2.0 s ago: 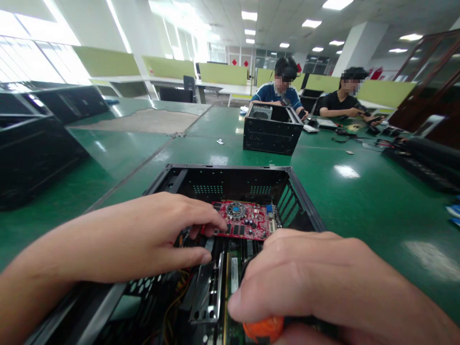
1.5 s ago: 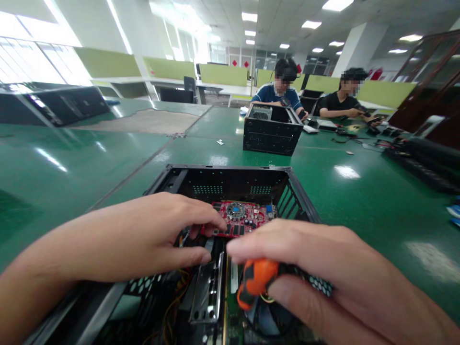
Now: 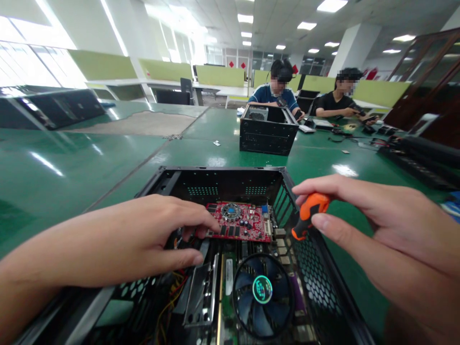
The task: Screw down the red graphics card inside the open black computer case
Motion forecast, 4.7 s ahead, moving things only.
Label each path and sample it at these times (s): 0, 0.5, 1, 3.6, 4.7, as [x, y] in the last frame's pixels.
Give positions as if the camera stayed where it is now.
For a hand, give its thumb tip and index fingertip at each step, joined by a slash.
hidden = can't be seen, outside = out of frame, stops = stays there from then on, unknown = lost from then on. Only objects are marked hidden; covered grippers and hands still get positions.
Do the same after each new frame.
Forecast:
orange and black screwdriver: [305, 218] [292, 228] [302, 226] [316, 297] hidden
left hand: [199, 249]/[215, 236] [199, 250]/[216, 241] [200, 250]/[216, 239] [197, 250]/[211, 242] [198, 260]/[219, 245]
right hand: [312, 214]/[287, 203] [300, 220]/[272, 218] [309, 223]/[286, 222] [322, 297]/[306, 318] unknown

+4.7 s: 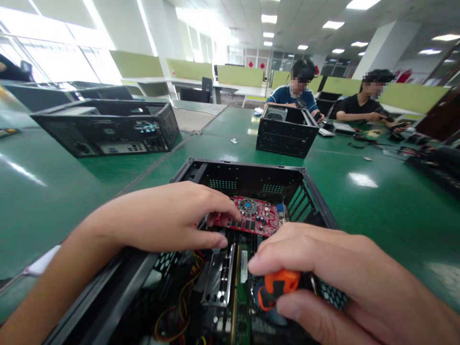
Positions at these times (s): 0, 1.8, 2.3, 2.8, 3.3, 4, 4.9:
left hand: [224, 241]/[241, 231] [222, 242]/[239, 231] [221, 242]/[237, 234] [220, 241]/[236, 234] [222, 241]/[239, 232] [223, 240]/[237, 233] [222, 232]/[232, 227]

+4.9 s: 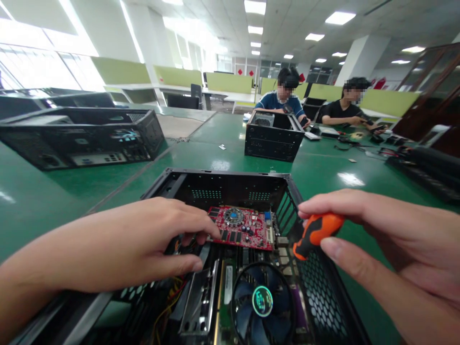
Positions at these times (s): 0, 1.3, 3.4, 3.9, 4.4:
orange and black screwdriver: hidden [305, 246] hidden [240, 331] [255, 247]
left hand: [198, 255]/[211, 247] [201, 255]/[215, 245] [199, 256]/[219, 249] [201, 252]/[215, 249] [199, 262]/[220, 250]

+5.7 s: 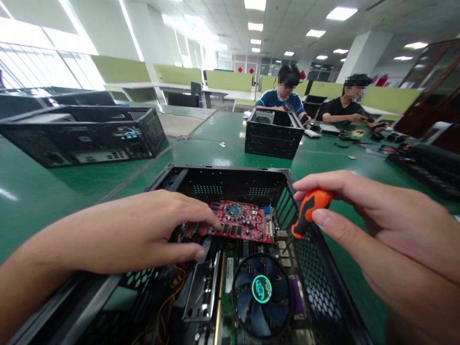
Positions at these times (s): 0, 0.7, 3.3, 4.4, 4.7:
orange and black screwdriver: [307, 214] [293, 226] [260, 304] [260, 218] [257, 223]
left hand: [203, 246]/[207, 239] [201, 247]/[214, 238] [201, 245]/[212, 240] [200, 251]/[216, 244] [199, 252]/[216, 244]
right hand: [316, 207]/[288, 198] [303, 216]/[275, 224] [243, 330]/[228, 289] [271, 223]/[234, 210] [268, 220]/[237, 209]

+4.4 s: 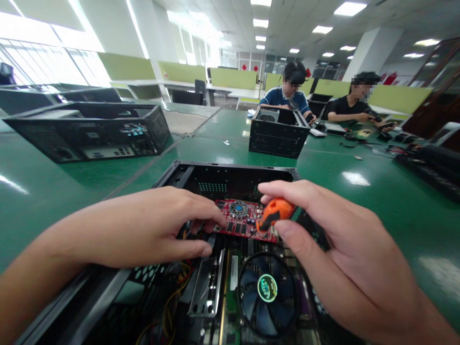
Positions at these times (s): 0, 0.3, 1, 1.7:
orange and black screwdriver: [271, 216] [267, 221] [262, 233] [337, 226]
right hand: [283, 221]/[244, 207] [279, 217]/[246, 206] [261, 232]/[243, 229] [334, 221]/[307, 210]

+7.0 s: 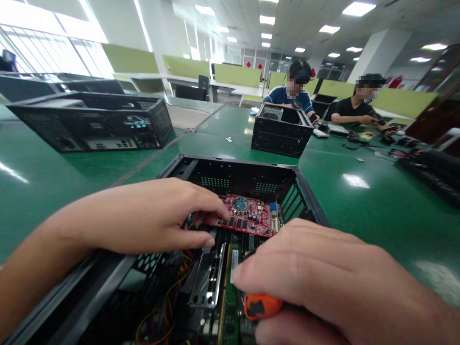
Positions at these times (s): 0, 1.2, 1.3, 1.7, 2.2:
orange and black screwdriver: [260, 307] [265, 228] [265, 227] [264, 227] hidden
right hand: [245, 310]/[233, 304] [277, 226]/[240, 228] [277, 226]/[240, 228] [268, 223]/[244, 221] unknown

